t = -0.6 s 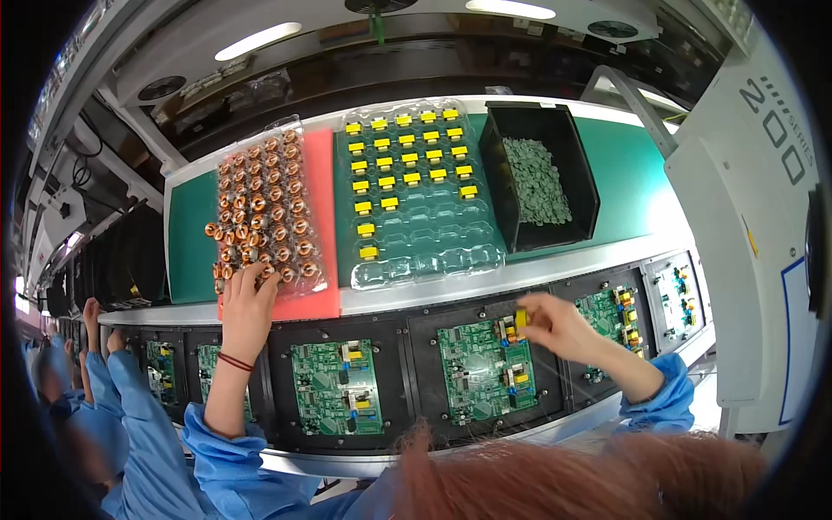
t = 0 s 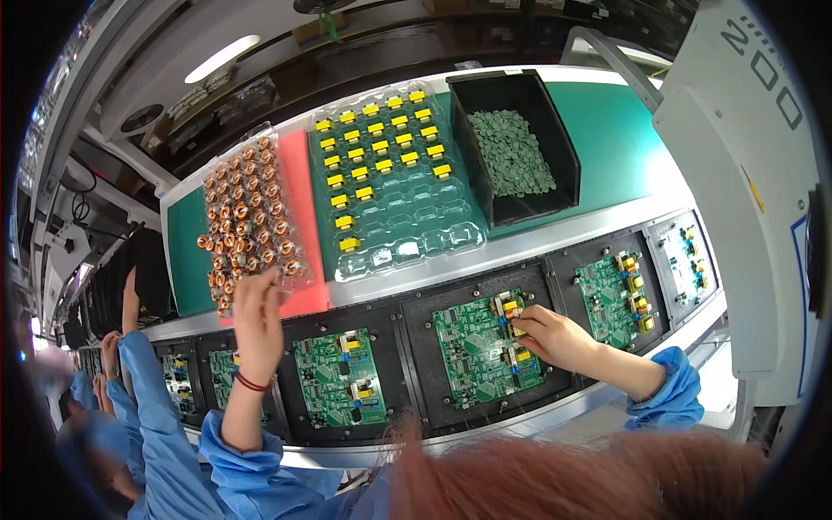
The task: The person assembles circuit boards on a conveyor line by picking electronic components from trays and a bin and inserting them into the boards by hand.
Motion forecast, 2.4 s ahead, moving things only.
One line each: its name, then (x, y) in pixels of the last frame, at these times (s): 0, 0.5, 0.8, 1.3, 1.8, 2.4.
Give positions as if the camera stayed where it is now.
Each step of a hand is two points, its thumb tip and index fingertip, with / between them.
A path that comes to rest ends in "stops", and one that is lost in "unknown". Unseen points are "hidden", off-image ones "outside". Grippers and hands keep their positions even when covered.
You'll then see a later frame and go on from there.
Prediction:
copper wire coil: (382, 318) (514, 347) hidden hidden hidden hidden
small green disc component: hidden hidden hidden hidden (497, 165) (562, 289)
left hand: (269, 296)/(269, 274) (505, 366)/(512, 353) (529, 372)/(530, 363) (540, 363)/(534, 362) (545, 361)/(541, 358) (547, 362)/(551, 351)
right hand: (519, 345)/(513, 327) (521, 309)/(518, 294) (496, 188)/(498, 179) (494, 187)/(490, 182) (504, 171)/(500, 171) (563, 308)/(565, 295)

